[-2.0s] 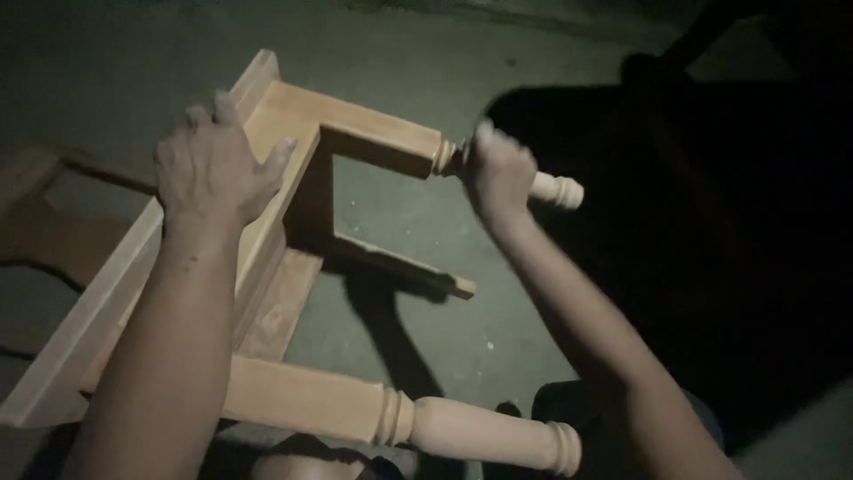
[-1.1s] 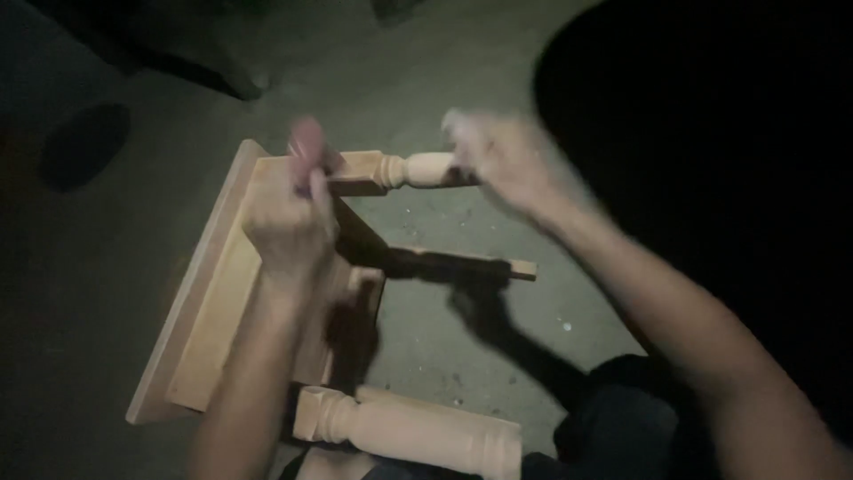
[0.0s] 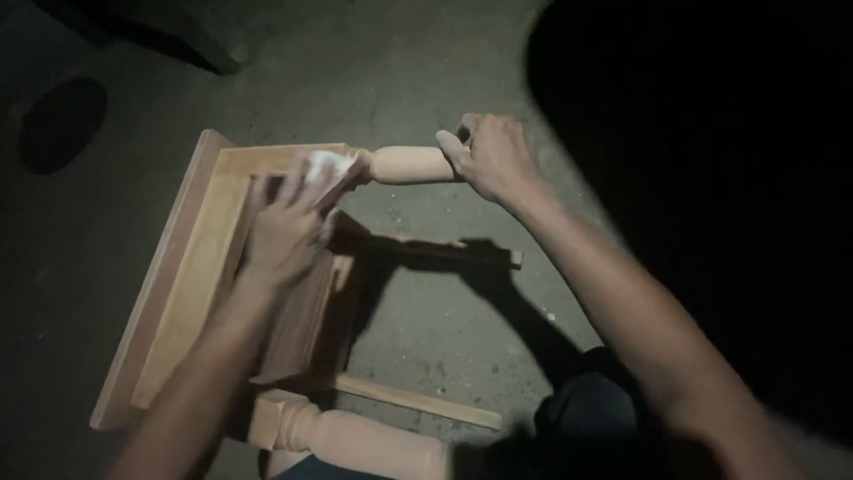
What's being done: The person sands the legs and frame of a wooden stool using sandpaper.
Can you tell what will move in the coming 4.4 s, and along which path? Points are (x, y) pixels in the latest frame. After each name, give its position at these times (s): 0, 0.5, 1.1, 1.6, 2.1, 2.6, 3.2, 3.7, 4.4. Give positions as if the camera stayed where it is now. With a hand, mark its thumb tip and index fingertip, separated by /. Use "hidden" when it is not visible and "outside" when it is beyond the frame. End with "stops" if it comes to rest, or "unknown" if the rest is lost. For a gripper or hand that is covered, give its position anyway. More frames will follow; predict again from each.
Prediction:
folded sandpaper, red with white backing: (333, 172) (353, 147) (356, 145) (427, 132) (440, 147) (425, 148) (439, 144) (404, 171) (454, 152)
left hand: (329, 214)/(335, 177) (366, 160)/(367, 137) (373, 155)/(379, 125) (428, 135)/(427, 144) (472, 166)/(473, 133) (470, 160)/(466, 122) (479, 164)/(479, 126) (408, 193)/(434, 180) (473, 182)/(481, 141)
right hand: (442, 138)/(464, 143) (444, 138)/(467, 144) (474, 97)/(461, 141) (512, 89)/(469, 124) (516, 80)/(484, 111) (525, 78)/(490, 111) (518, 81)/(488, 113) stops

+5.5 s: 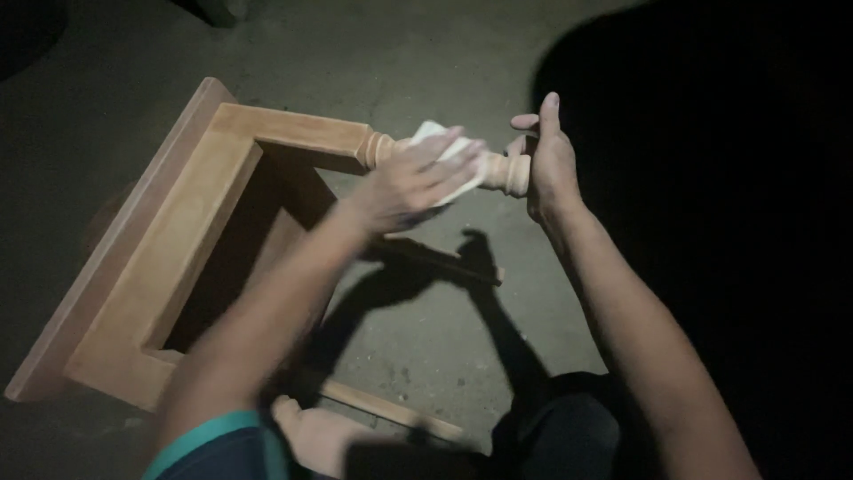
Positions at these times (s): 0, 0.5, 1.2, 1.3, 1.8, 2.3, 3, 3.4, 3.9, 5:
folded sandpaper, red with white backing: (446, 160) (484, 157) (402, 168) (375, 155) (464, 159) (505, 155) (517, 168) (480, 168) (491, 143) (465, 229)
left hand: (456, 183)/(480, 162) (494, 187)/(522, 151) (394, 184)/(426, 170) (386, 182)/(411, 157) (463, 200)/(495, 169) (507, 203)/(535, 161) (514, 204)/(540, 166) (464, 193)/(497, 173) (486, 179)/(511, 149) (449, 256)/(471, 223)
right hand: (554, 99)/(518, 126) (559, 100)/(519, 126) (564, 106)/(519, 124) (564, 107)/(516, 124) (557, 120)/(510, 130) (559, 119)/(514, 131) (562, 125)/(515, 137) (566, 120)/(518, 132) (561, 117)/(518, 131) (540, 172)/(525, 185)

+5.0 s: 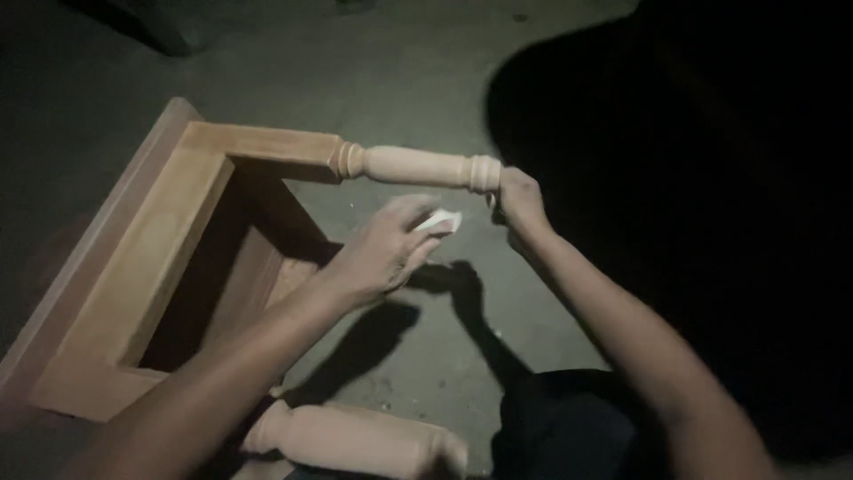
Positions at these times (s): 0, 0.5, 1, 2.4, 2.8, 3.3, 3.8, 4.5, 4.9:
folded sandpaper, red with white backing: (439, 223) (458, 299) (509, 203) (502, 191) (495, 208) (489, 204) (496, 190) (501, 222) (493, 193)
left hand: (426, 249)/(444, 217) (452, 280)/(476, 287) (397, 139)/(381, 147) (394, 133)/(374, 163) (394, 131)/(373, 160) (391, 138)/(370, 162) (395, 133)/(372, 159) (397, 136)/(377, 161) (394, 130)/(379, 153)
right hand: (500, 173)/(488, 186) (453, 292)/(427, 217) (508, 183)/(518, 178) (494, 174)/(498, 179) (484, 189)/(497, 196) (484, 171)/(494, 180) (491, 175)/(498, 190) (494, 208)/(495, 208) (488, 172)/(496, 185)

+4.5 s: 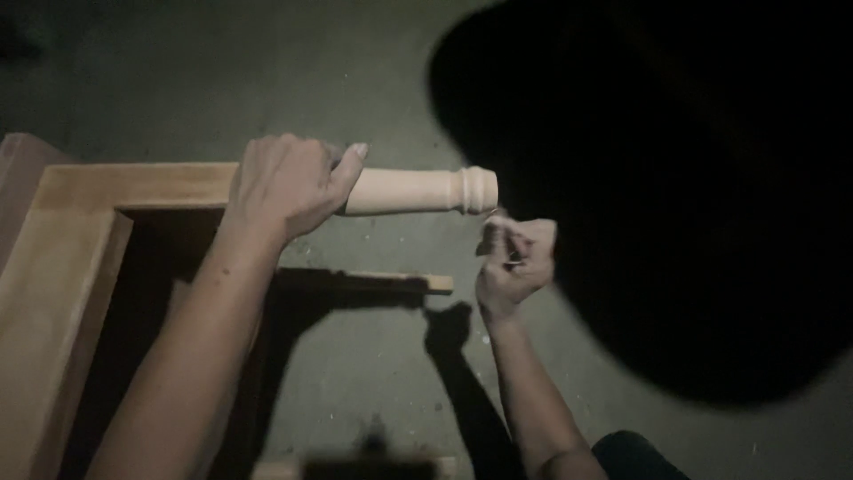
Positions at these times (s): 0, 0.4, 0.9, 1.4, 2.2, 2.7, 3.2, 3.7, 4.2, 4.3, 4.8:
folded sandpaper, red with white backing: (507, 240) (502, 213) (482, 160) (486, 181) (480, 220) (474, 189) (469, 194) (504, 235) (488, 173) (491, 207) (482, 175)
left hand: (359, 149)/(335, 181) (356, 143)/(336, 172) (352, 146)/(323, 185) (352, 145)/(331, 180) (353, 144)/(327, 178) (352, 151)/(320, 192) (350, 146)/(318, 182) (347, 148)/(326, 188) (353, 148)/(322, 189) (351, 146)/(325, 180) (349, 149)/(312, 188)
right hand: (495, 223)/(497, 223) (492, 187)/(504, 200) (476, 142)/(490, 155) (489, 160)/(497, 185) (467, 169)/(483, 183) (466, 168)/(487, 188) (456, 160)/(476, 178) (504, 211)/(516, 216) (484, 157)/(500, 175) (497, 162)/(511, 183) (474, 150)/(494, 166)

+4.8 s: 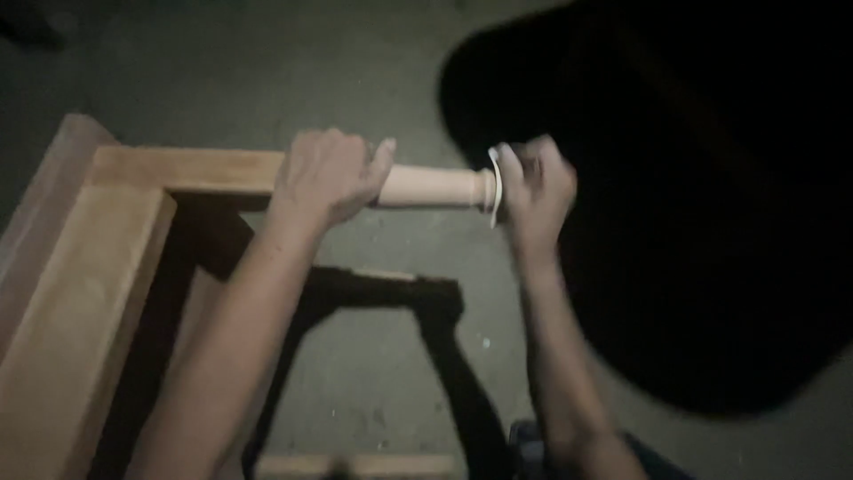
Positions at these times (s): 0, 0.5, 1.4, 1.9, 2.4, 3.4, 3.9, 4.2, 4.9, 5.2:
folded sandpaper, red with white backing: (501, 179) (484, 204) (487, 230) (485, 183) (512, 191) (504, 180) (494, 172) (492, 140) (369, 267) (378, 323)
left hand: (389, 147)/(349, 181) (387, 140)/(350, 186) (389, 143)/(351, 187) (389, 144)/(354, 176) (388, 142)/(359, 174) (385, 146)/(359, 179) (389, 142)/(357, 177) (383, 141)/(358, 174) (369, 273)/(387, 280) (348, 310)/(371, 310)
right hand: (496, 156)/(512, 171) (479, 184)/(492, 197) (483, 222)/(495, 229) (482, 165)/(502, 182) (509, 175)/(527, 186) (507, 162)/(516, 178) (487, 154)/(507, 171) (492, 142)/(510, 151) (378, 377)/(342, 311) (403, 353)/(346, 299)

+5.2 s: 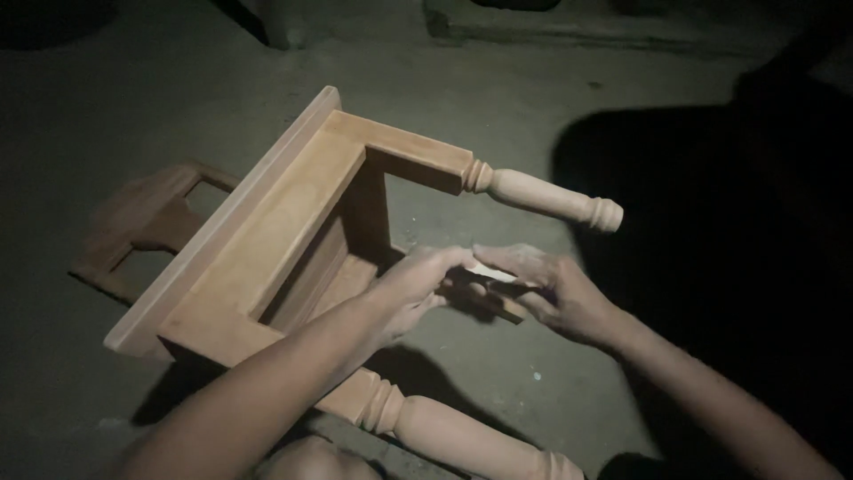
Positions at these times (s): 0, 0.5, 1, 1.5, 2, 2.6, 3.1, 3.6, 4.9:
folded sandpaper, red with white backing: (493, 275) (489, 200) (492, 213) (497, 199) (504, 198) (511, 180) (516, 181) stops
left hand: (472, 261)/(485, 269) (292, 180)/(250, 174) (282, 184)/(246, 188) (283, 181)/(242, 187) (285, 185)/(239, 192) (287, 179)/(249, 183) (289, 176)/(250, 180) (285, 181)/(243, 180) (292, 184)/(254, 166)
right hand: (507, 301)/(483, 244) (500, 212)/(479, 182) (508, 222)/(499, 199) (511, 215)/(490, 188) (521, 213)/(497, 188) (513, 205)/(493, 166) (526, 212)/(495, 182) (535, 209)/(503, 181) (523, 211)/(495, 188)

